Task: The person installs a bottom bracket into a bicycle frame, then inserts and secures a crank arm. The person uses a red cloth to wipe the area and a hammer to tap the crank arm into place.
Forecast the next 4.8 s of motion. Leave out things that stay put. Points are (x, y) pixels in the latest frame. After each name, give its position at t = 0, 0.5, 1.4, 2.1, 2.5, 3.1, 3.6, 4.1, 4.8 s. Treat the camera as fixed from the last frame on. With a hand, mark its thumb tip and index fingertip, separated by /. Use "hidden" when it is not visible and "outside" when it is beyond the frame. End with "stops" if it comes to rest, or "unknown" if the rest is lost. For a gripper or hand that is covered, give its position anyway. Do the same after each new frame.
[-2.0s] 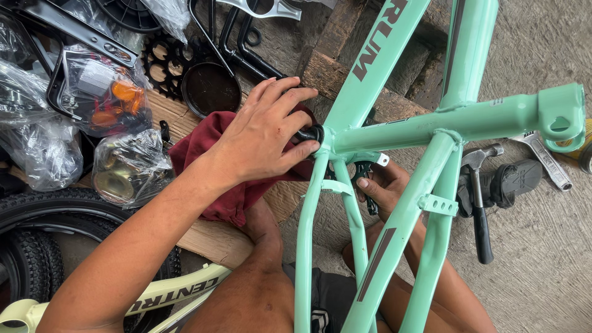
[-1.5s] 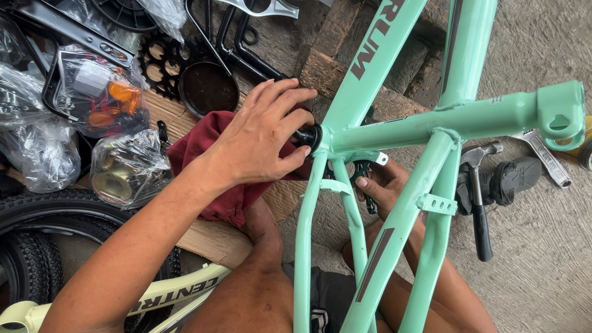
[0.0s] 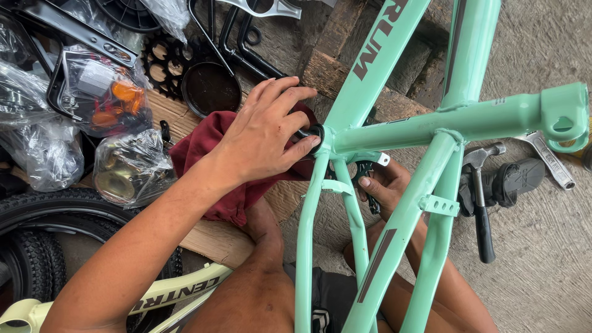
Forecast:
left hand: (314, 145)/(303, 126) (312, 147)/(306, 124) (312, 155)/(303, 130) (312, 160)/(311, 128) (312, 161)/(309, 127) (313, 160)/(310, 128) (306, 159)/(303, 132) (306, 157)/(297, 138) (314, 140)/(320, 122)

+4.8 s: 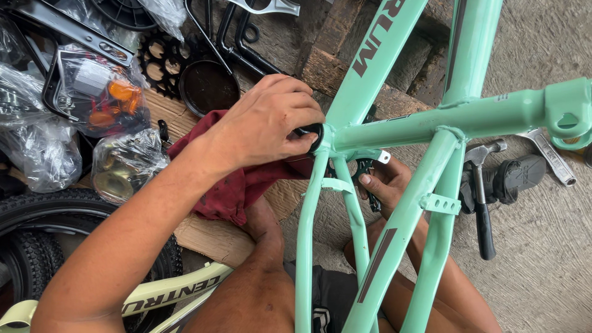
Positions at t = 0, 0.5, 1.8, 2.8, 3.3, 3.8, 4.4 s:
black crank with chainring: (310, 130) (312, 138) (367, 177) (306, 134) (315, 135) (368, 177) (308, 135)
left hand: (313, 138)/(319, 120) (313, 127)/(318, 119) (313, 137)/(313, 130) (307, 130)/(314, 119) (304, 132)/(317, 120) (312, 136)/(309, 134) (311, 130)/(322, 121)

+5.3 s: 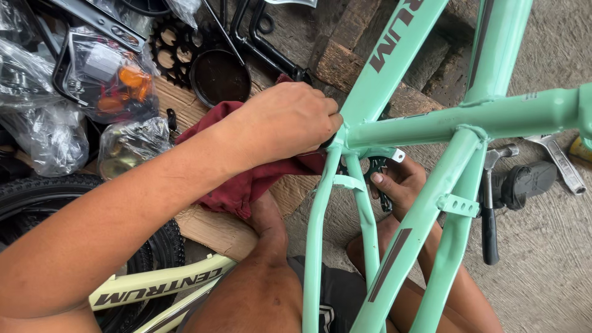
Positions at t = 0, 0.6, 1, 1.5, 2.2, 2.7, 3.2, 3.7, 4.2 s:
black crank with chainring: (376, 171) (377, 173) (378, 171) (376, 171) (314, 112) (334, 104) (313, 113) (323, 104) (322, 110)
black bottom bracket ring: (328, 142) (331, 139) (332, 138) (329, 133) stops
left hand: (322, 128)/(323, 122) (319, 136)/(324, 127) (325, 138)/(324, 123) (322, 130)/(324, 116) (316, 102)/(316, 86) (324, 118)/(329, 92) (310, 88)/(312, 54) (328, 93)/(331, 56) (326, 79)/(339, 90)
right hand: (373, 176)/(375, 157) (373, 177)/(376, 154) (374, 176)/(377, 154) (371, 176)/(373, 152) (367, 180)/(375, 150) (354, 176)/(355, 161) (391, 184)/(385, 147) (365, 180)/(368, 161) (363, 178)/(361, 167)

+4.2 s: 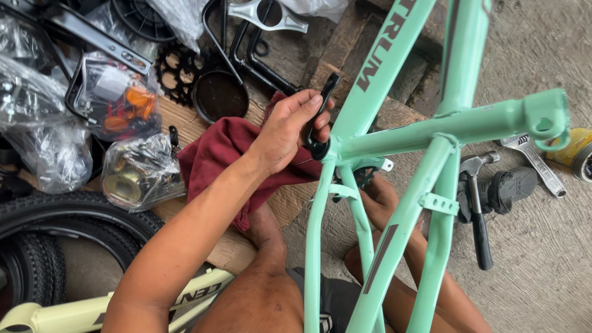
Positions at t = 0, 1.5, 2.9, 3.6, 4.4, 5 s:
mint green bicycle frame: (420, 135) (426, 56) (425, 68) (420, 70) (421, 63) (421, 63)
black crank with chainring: (314, 125) (377, 121) (353, 151) (353, 149) (367, 146) (367, 146)
screwdriver with black taped handle: hidden (442, 245) (442, 245) (441, 242) (494, 264) (497, 258)
claw hammer with black grip: (477, 212) (477, 212) (477, 212) (477, 212) (477, 212) (471, 200)
left hand: (317, 97)/(330, 107) (336, 73)/(352, 97) (343, 165)/(342, 132) (354, 160)/(351, 137) (502, 256)/(519, 241) (493, 248)/(500, 238)
right hand: (356, 190)/(353, 179) (449, 103)/(449, 75) (502, 210)/(540, 199) (432, 235)/(454, 230) (505, 290)/(500, 250) (452, 224)/(476, 206)

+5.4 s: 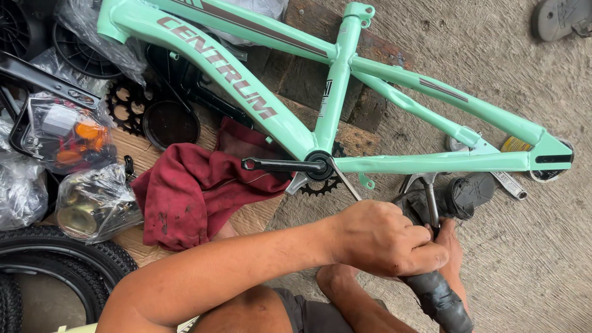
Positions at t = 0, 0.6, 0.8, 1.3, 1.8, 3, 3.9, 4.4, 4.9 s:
screwdriver with black taped handle: (418, 276) (429, 262) (435, 253) (424, 240) (444, 283) (446, 237) (444, 220) (443, 206) (438, 194)
claw hammer with black grip: (433, 211) (479, 314) (486, 294) (490, 287) outside (495, 300) (492, 289) (502, 289) outside
left hand: (428, 254)/(425, 251) (442, 262)/(441, 239) (454, 249)/(446, 224) (442, 231)/(436, 207) (460, 274)/(465, 249) (456, 229)/(459, 208) (449, 215)/(459, 186) (458, 204)/(458, 169) (458, 195)/(449, 164)
right hand: (414, 244)/(432, 232) (516, 310)/(504, 291) (509, 299)/(497, 284) (504, 293)/(494, 286) (526, 296)/(515, 297) (534, 284)/(515, 303) (532, 287)/(522, 298) (541, 280)/(533, 289) (533, 275)/(544, 285)

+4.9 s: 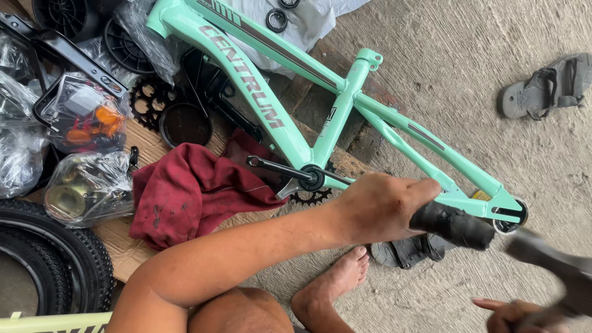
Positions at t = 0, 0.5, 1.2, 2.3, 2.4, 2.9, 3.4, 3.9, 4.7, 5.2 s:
screwdriver with black taped handle: (424, 216) (425, 212) (418, 204) (407, 194) (408, 193) (407, 194) (408, 199) (405, 194) (409, 200) (348, 283)
claw hammer with black grip: (560, 301) (479, 329) (473, 327) hidden hidden hidden (480, 317) (498, 316) (473, 294) (462, 284)
left hand: (435, 227)/(431, 199) (436, 220)/(426, 194) (426, 215)/(416, 187) (417, 203)/(406, 177) (418, 200)/(406, 174) (420, 205)/(408, 175) (423, 216)/(409, 177) (420, 210)/(405, 173) (414, 206)/(403, 190) (334, 295)/(346, 271)
right hand: (492, 323)/outside (492, 316)/(509, 327) (504, 308)/(517, 326) (512, 308)/(521, 317) (517, 307)/(525, 316) (518, 296)/(537, 313) (521, 302)/(554, 313) (524, 287)/(536, 312) (509, 272)/(508, 286) (450, 277)/(444, 284)

